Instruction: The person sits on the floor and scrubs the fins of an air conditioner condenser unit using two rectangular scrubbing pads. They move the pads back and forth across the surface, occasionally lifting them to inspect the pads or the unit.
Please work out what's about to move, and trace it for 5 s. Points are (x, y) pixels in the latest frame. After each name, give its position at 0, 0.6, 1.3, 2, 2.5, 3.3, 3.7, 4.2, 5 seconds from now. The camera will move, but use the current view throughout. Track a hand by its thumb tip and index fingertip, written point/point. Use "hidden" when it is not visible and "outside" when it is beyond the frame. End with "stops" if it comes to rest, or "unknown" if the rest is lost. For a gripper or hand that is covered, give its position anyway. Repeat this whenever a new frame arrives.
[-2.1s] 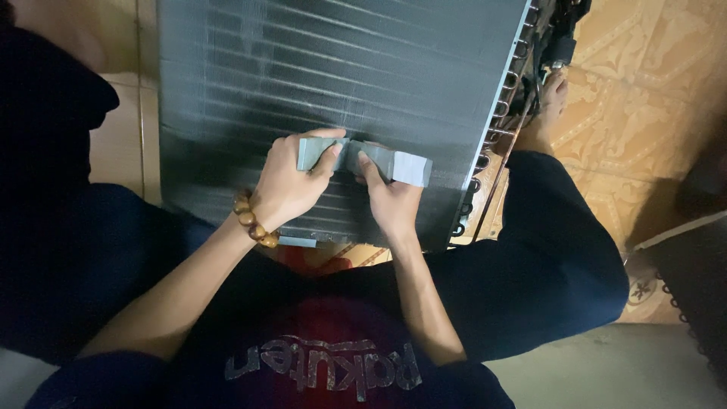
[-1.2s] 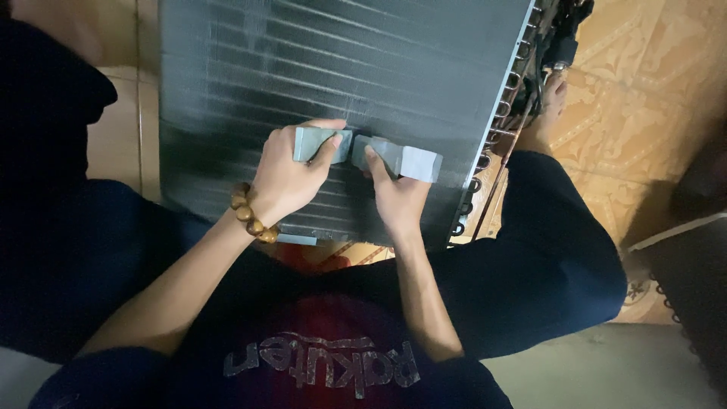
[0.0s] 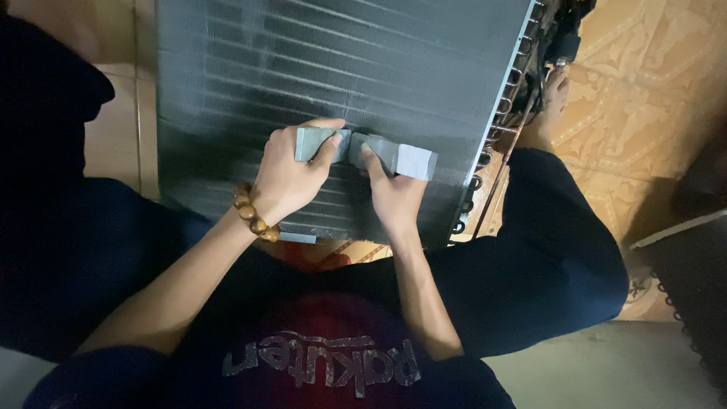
gray metal scraper plate with white end: (393, 157) (390, 158) (388, 156) (392, 155) (391, 157) (396, 155) (397, 151) (444, 146) (409, 139)
right hand: (362, 154)/(396, 133) (361, 156)/(390, 132) (360, 155)/(386, 132) (358, 156)/(386, 133) (360, 154)/(390, 129) (366, 150)/(399, 129) (366, 146)/(403, 120) (421, 141)/(443, 123) (381, 138)/(419, 111)

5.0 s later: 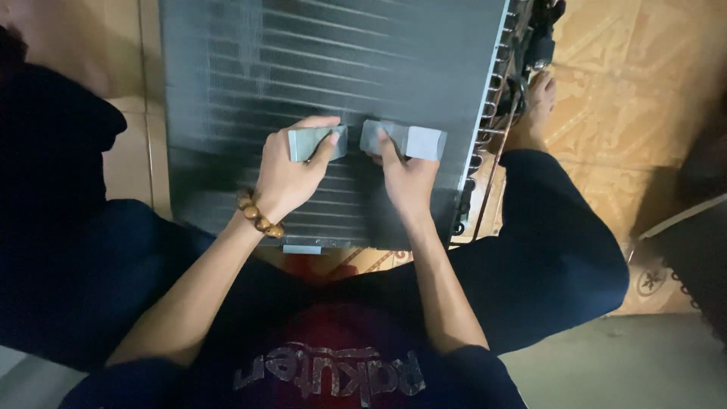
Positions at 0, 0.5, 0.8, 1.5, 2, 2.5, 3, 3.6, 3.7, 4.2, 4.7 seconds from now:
plain gray-green metal scraper plate: (317, 143) (315, 139) (316, 141) (317, 140) (318, 135) (320, 138) (327, 143) (300, 114) (306, 127) (312, 132) (313, 129)
gray metal scraper plate with white end: (402, 140) (385, 145) (381, 147) (379, 147) (379, 147) (374, 150) (368, 151) (413, 137) (405, 140) (385, 139) (380, 137)
left hand: (334, 136)/(340, 121) (329, 134)/(336, 117) (330, 134)/(336, 118) (333, 137)/(334, 120) (334, 132)/(334, 119) (340, 134)/(340, 123) (339, 134)/(344, 126) (318, 109)/(325, 92) (322, 119)/(328, 104) (326, 128)/(332, 112) (330, 125)/(334, 108)
right hand: (376, 140)/(409, 113) (367, 148)/(385, 125) (364, 146)/(374, 130) (361, 143)/(369, 136) (361, 143)/(364, 143) (358, 140)/(361, 161) (352, 141)/(357, 169) (394, 136)/(424, 109) (382, 137)/(403, 112) (362, 138)/(380, 114) (362, 136)/(368, 131)

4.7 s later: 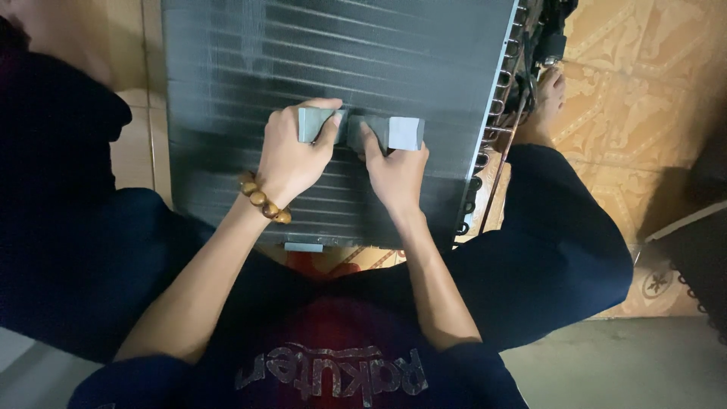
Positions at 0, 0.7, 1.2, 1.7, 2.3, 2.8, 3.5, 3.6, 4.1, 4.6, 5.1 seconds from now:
plain gray-green metal scraper plate: (320, 124) (320, 122) (329, 119) (334, 123) (328, 117) (320, 110) (320, 111) (318, 111) (319, 111) (320, 108) (327, 111)
gray metal scraper plate with white end: (387, 133) (387, 131) (384, 130) (377, 127) (391, 120) (402, 122) (389, 122) stops
left hand: (337, 120)/(342, 103) (341, 117)/(341, 103) (343, 111)/(346, 103) (350, 117)/(353, 112) (343, 107)/(351, 85) (331, 108)/(336, 91) (334, 109)/(336, 93) (333, 107)/(335, 92) (334, 109)/(336, 92) (333, 107)/(335, 88) (341, 101)/(342, 89)
right hand: (368, 131)/(375, 126) (365, 126)/(370, 129) (363, 122)/(371, 139) (360, 119)/(366, 152) (365, 114)/(367, 122) (382, 118)/(388, 112) (367, 118)/(375, 123) (366, 118)/(374, 127) (366, 119)/(373, 130) (364, 119)/(372, 129) (363, 111)/(368, 133)

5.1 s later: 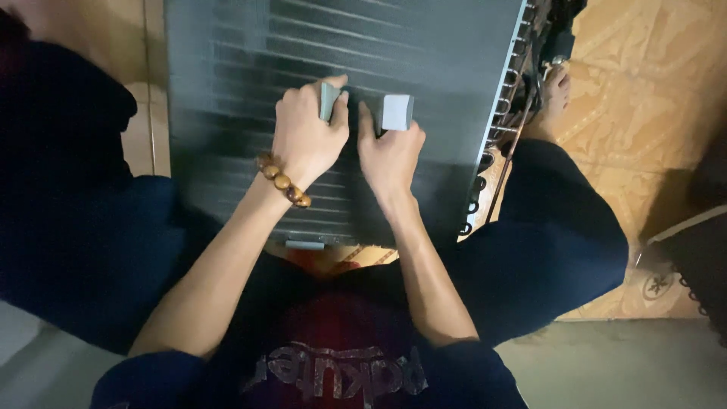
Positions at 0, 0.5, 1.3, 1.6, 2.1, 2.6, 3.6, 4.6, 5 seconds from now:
plain gray-green metal scraper plate: (329, 100) (328, 98) (334, 100) (314, 83) (323, 100) (320, 105) (327, 99) stops
gray metal scraper plate with white end: (387, 112) (388, 113) (377, 110) (403, 94) (412, 119) (413, 120) (435, 115) (442, 112) (435, 118)
left hand: (344, 90)/(345, 78) (345, 90)/(347, 79) (353, 94)/(356, 81) (341, 73)/(344, 46) (335, 96)/(341, 80) (347, 100)/(349, 83) (340, 95)/(336, 73) (353, 105)/(369, 80) (353, 107)/(370, 80)
right hand: (367, 100)/(371, 123) (366, 98)/(371, 126) (356, 101)/(364, 132) (372, 84)/(379, 100) (391, 114)/(397, 109) (389, 118)/(414, 92) (413, 105)/(412, 89) (423, 97)/(425, 91) (409, 102)/(419, 90)

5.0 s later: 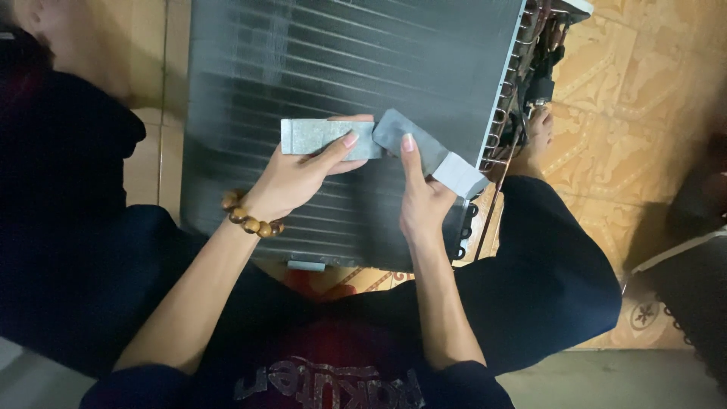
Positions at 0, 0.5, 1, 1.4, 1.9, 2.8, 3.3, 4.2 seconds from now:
plain gray-green metal scraper plate: (331, 139) (328, 140) (314, 136) (322, 144) (324, 146) (329, 153) (327, 151) (324, 144)
gray metal scraper plate with white end: (431, 153) (423, 157) (409, 154) (395, 160) (389, 162) (385, 162) (381, 164) (424, 164)
left hand: (355, 143)/(371, 119) (353, 144)/(368, 119) (330, 137)/(332, 122) (340, 143)/(339, 132) (349, 148)/(329, 143) (339, 153)/(347, 140) (339, 152)/(345, 137) (336, 143)/(347, 123)
right hand: (406, 138)/(415, 128) (399, 144)/(406, 135) (390, 152)/(420, 126) (369, 163)/(390, 135) (371, 163)/(380, 141) (369, 162)/(379, 140) (364, 160)/(369, 154) (403, 158)/(421, 146)

